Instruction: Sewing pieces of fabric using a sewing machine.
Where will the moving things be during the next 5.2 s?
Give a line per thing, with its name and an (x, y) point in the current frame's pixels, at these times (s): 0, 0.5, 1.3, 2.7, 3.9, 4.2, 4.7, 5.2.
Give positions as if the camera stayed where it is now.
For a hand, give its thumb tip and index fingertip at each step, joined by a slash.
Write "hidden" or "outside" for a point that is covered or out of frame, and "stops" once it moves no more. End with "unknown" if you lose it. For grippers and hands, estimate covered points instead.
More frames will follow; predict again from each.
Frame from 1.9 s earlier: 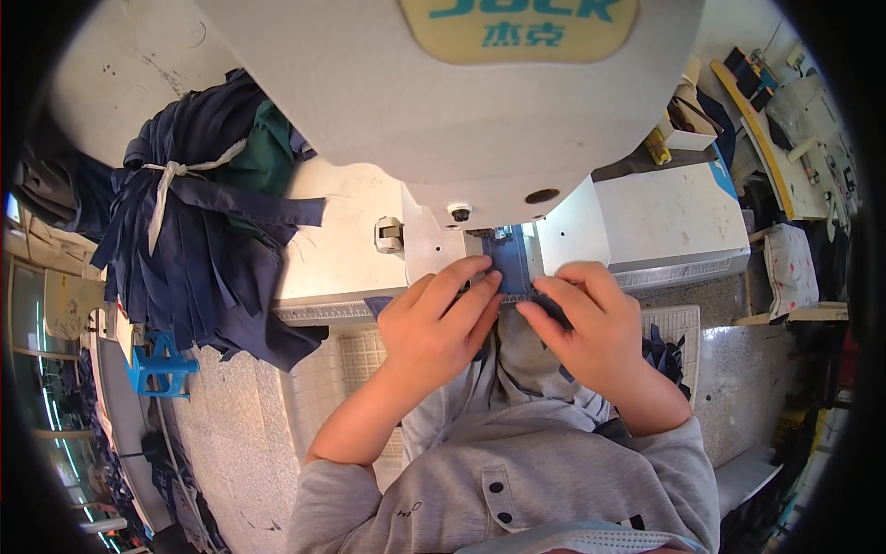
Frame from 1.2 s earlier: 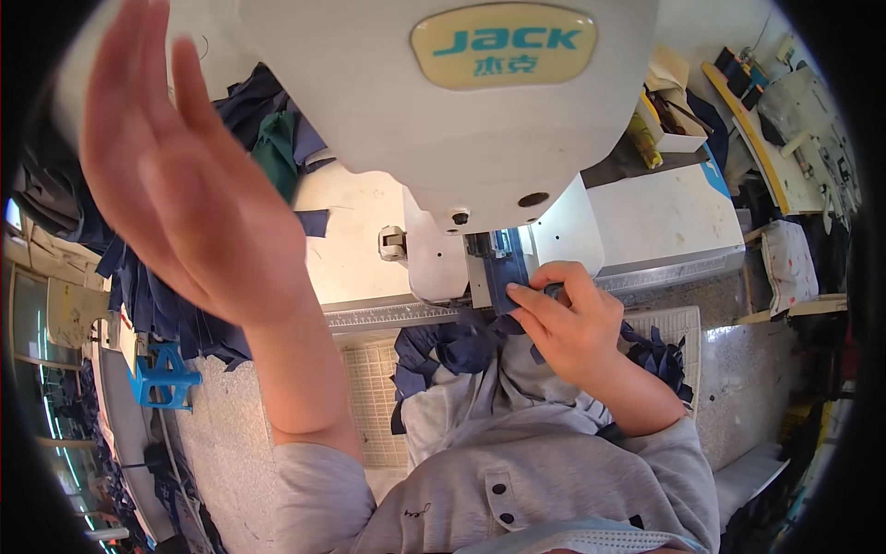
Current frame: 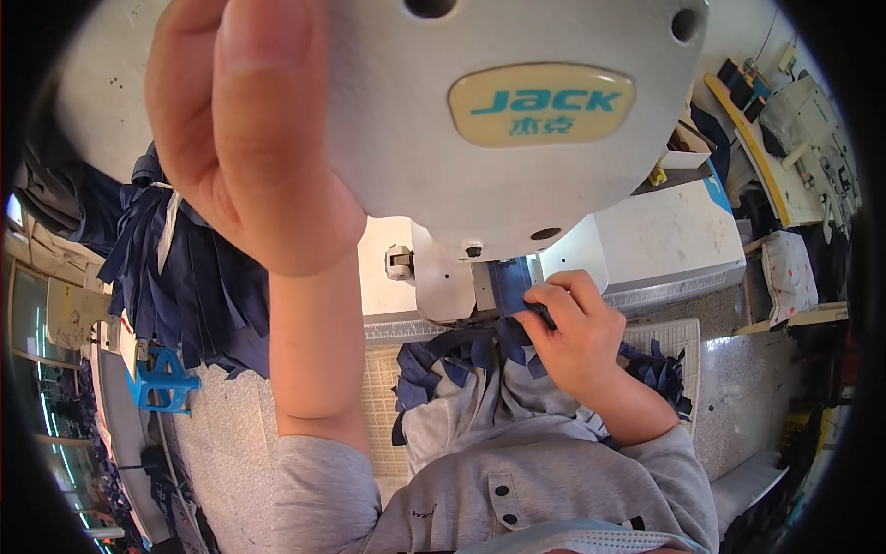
navy fabric strip: hidden hidden (516, 310) (511, 286) (508, 286) (509, 286) (509, 285) (509, 294)
left hand: (136, 138)/outside (373, 347)/(351, 281) (505, 352)/(509, 339) (491, 312)/(496, 297) (487, 319)/(497, 300) (489, 319)/(497, 301) (497, 319)/(496, 302) unknown
right hand: (514, 318)/(529, 298) (515, 309)/(532, 297) (539, 345)/(542, 332) (513, 317)/(527, 285) (522, 313)/(526, 286) (523, 314)/(526, 287) stops

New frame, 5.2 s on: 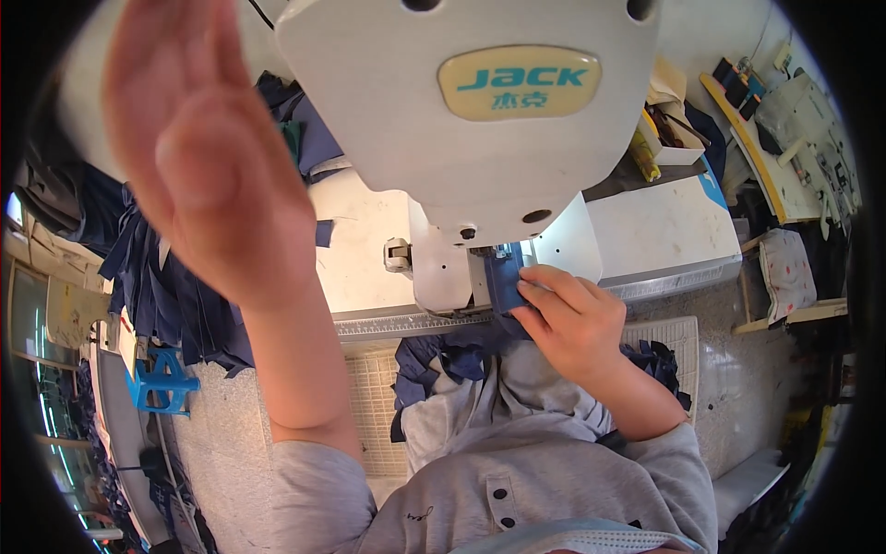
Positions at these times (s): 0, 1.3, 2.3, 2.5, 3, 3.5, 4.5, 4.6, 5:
navy fabric strip: (505, 287) (506, 291) (504, 284) (510, 305) hidden hidden hidden hidden hidden
navy fabric strip: hidden hidden hidden hidden (526, 345) (505, 301) (504, 279) stops
left hand: (105, 133)/outside (195, 133)/outside (148, 197)/(106, 97) (514, 321)/(515, 277) (479, 332)/(490, 317) (493, 341)/(497, 330) (480, 308)/(492, 281) (479, 307)/(491, 281) (493, 307)/(491, 286)
right hand: (516, 311)/(524, 286) (517, 318)/(525, 293) (513, 308)/(523, 283) (513, 301)/(522, 282) (527, 354)/(523, 343) (531, 331)/(531, 316) (521, 309)/(525, 283) stops

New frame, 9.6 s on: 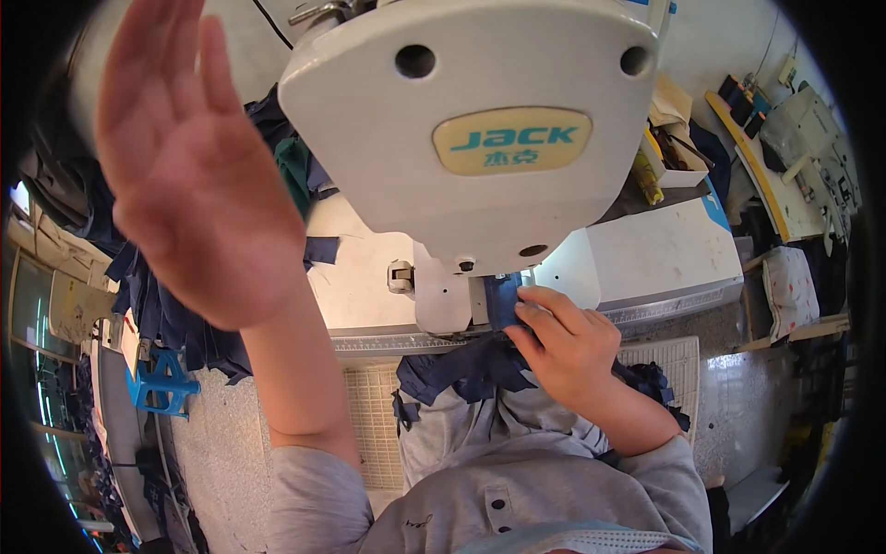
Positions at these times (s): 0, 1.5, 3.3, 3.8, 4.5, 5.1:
navy fabric strip: (504, 305) (503, 317) (508, 319) (535, 365) (522, 386) (526, 385)
tied bundle of navy fabric strips: (173, 319) (173, 319) (173, 319) (173, 319) (156, 306) (164, 271)
left hand: (90, 215)/(130, 26) (136, 226)/outside (511, 376)/(500, 345) (374, 363)/(356, 347) (296, 311)/(269, 307) (183, 263)/(177, 263)
right hand: (510, 331)/(522, 312) (514, 345)/(523, 320) (517, 347)/(525, 340) (520, 386)/(534, 384) (515, 381)/(528, 378) (521, 377)/(536, 372)

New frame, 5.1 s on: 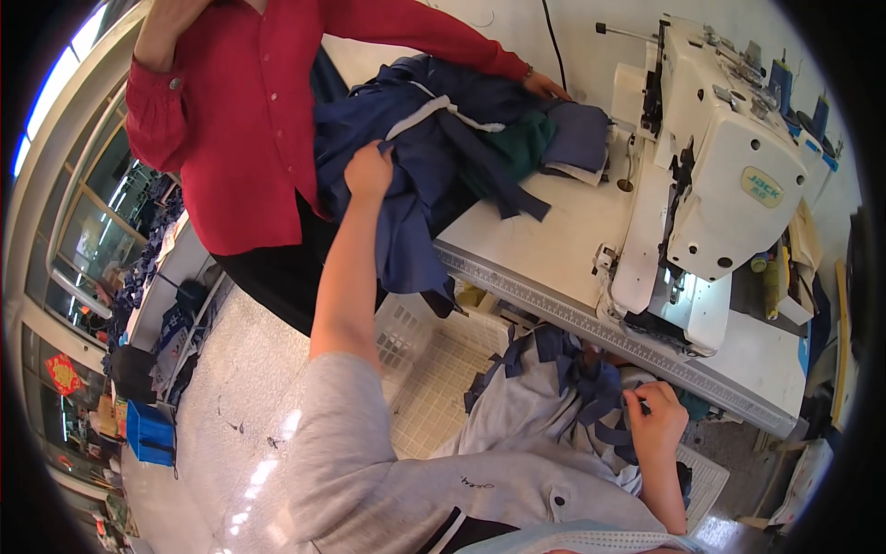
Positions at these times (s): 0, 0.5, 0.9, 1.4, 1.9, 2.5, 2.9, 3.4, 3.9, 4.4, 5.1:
navy fabric strip: (623, 404) (623, 395) (631, 399) (624, 398) (623, 404) (617, 401) (616, 407) (613, 409) (637, 405) (650, 437) hidden
tied bundle of navy fabric strips: (388, 138) (405, 140) (396, 141) (382, 135) (367, 138) (354, 170) (359, 165) (331, 176) (351, 176) (373, 176) (373, 176)
left hand: (392, 148)/(382, 145) (467, 224)/(463, 213) (449, 205)/(449, 198) (459, 199)/(447, 185) (421, 128)/(392, 112) (414, 136)/(404, 120) (400, 168)/(395, 152) (372, 183)/(375, 188) (500, 365)/(499, 359) (622, 431)/(624, 418) (616, 431)/(642, 389)
right hand: (623, 395)/(637, 396) (620, 390)/(633, 390) (628, 393)/(638, 394) (623, 393)/(634, 395) (619, 400)/(628, 402) (614, 401)/(624, 403) (611, 405)/(621, 404) (611, 405)/(620, 407) (627, 415)/(641, 414) (653, 453)/(668, 445) (640, 426)/(650, 418)

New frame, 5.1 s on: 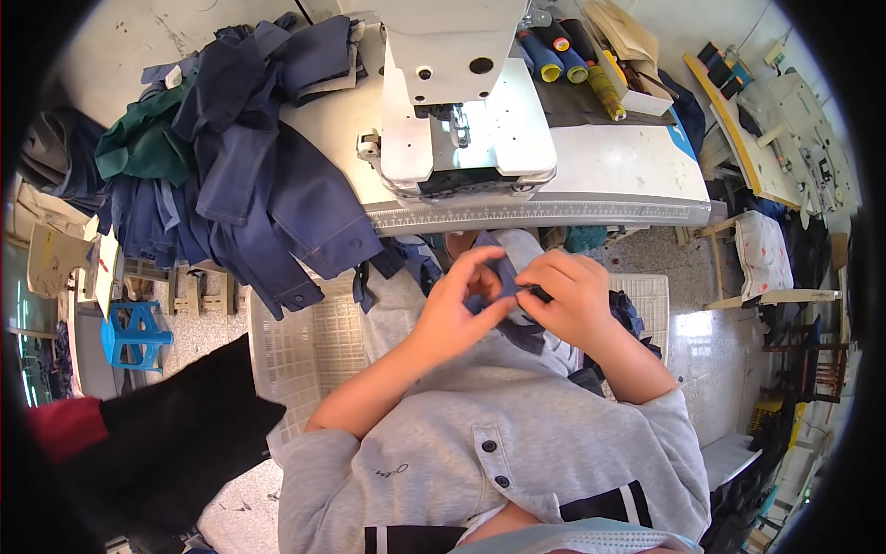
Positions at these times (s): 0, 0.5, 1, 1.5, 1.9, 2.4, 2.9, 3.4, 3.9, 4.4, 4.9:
navy fabric strip: (498, 274) (489, 266) (477, 260) (490, 226) (458, 194) (469, 165) stops
left hand: (499, 307)/(499, 252) (462, 281)/(462, 268) (469, 264)/(460, 265) (487, 259)/(473, 229) (445, 230)/(442, 208) (451, 200)/(457, 175) (461, 193)/(454, 168) (460, 194)/(452, 168) (469, 193)/(454, 169) stops
right hand: (521, 289)/(525, 277) (513, 268)/(510, 262) (494, 276)/(502, 229) (518, 261)/(513, 237) (490, 234)/(481, 208) (493, 200)/(488, 176) (497, 196)/(491, 161) stops

